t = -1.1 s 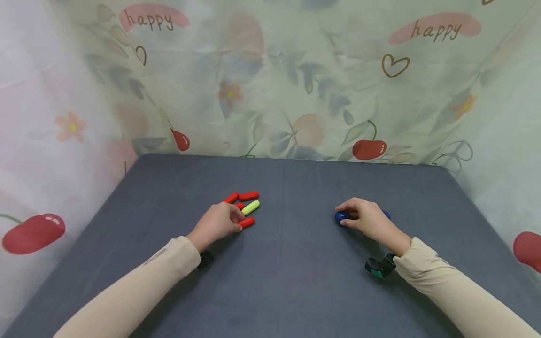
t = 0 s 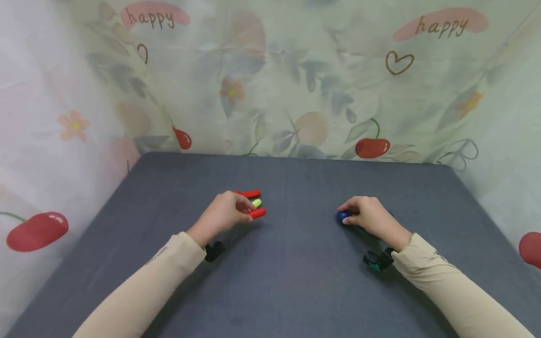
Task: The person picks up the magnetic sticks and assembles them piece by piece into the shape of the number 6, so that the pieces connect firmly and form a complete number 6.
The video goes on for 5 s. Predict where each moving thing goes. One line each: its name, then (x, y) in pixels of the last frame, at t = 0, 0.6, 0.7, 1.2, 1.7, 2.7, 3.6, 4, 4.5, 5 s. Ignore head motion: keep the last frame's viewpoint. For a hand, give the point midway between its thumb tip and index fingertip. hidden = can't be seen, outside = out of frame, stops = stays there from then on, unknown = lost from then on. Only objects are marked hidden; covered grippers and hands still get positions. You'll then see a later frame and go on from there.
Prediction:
red magnetic stick: (257, 214) (293, 202) (294, 205) (292, 219) stops
blue magnetic ball: (343, 217) (343, 216) (344, 217) (343, 216) (343, 217) (326, 214) (309, 220) stops
left hand: (255, 214) (289, 203) (290, 206) (288, 217) stops
right hand: (338, 214) (338, 214) (338, 214) (338, 214) (338, 214) (322, 209) (306, 216) stops

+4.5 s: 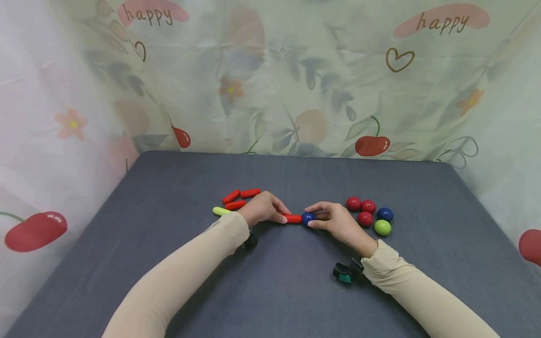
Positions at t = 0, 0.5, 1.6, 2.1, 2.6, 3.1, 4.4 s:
lime green magnetic ball: (382, 227) (382, 227) (382, 227) (382, 228) (375, 237) (372, 235) (297, 231)
right hand: (306, 216) (306, 215) (362, 204) (373, 221) (366, 231) (362, 231) (293, 228)

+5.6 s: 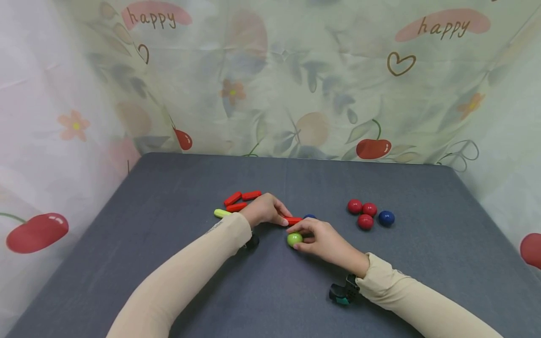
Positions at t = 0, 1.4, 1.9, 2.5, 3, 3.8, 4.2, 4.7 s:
lime green magnetic ball: (294, 240) (295, 240) (295, 240) (295, 240) (295, 240) (295, 240) (295, 240) (278, 203)
left hand: (289, 219) (290, 219) (290, 216) (288, 211) (295, 225) (298, 235) (299, 236) (282, 202)
right hand: (290, 238) (306, 219) stops

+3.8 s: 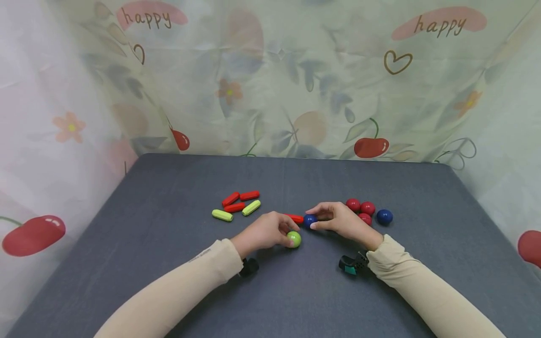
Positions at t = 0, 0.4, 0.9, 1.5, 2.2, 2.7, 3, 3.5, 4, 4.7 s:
lime green magnetic ball: (293, 239) (293, 240) (276, 203) (272, 217) stops
left hand: (296, 235) (297, 236) (280, 202) (275, 213) (275, 215) (276, 215) (276, 216) (276, 216) (276, 216) (265, 199)

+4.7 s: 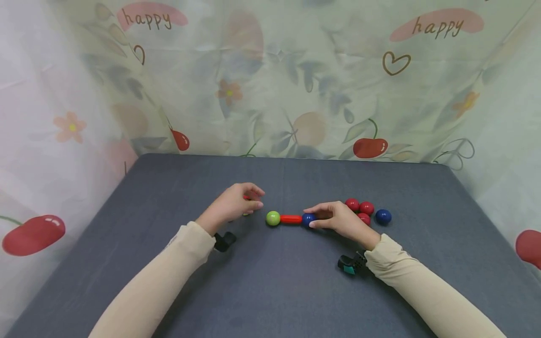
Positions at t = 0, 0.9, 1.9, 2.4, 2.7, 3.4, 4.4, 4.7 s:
lime green magnetic stick: hidden (222, 215) (222, 222) (244, 227) (253, 231) (265, 239) (271, 236) (270, 235)
left hand: (264, 199) (222, 211) (222, 221) (244, 227) (254, 230) (268, 236) (272, 232) (272, 232)

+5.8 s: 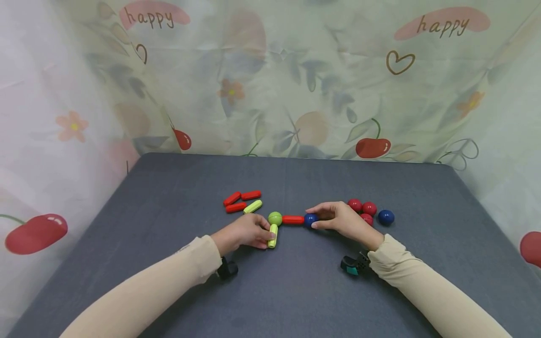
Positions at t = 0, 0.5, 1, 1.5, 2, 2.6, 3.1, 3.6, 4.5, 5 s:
red magnetic ball: (367, 220) (367, 220) (367, 220) (367, 220) (364, 221) (357, 226) (356, 227) (342, 234) (298, 256) (281, 256)
right hand: (308, 217) (309, 214) (334, 203) (357, 210) (358, 216) (352, 223) (350, 224) (337, 231) (293, 252) (277, 253)

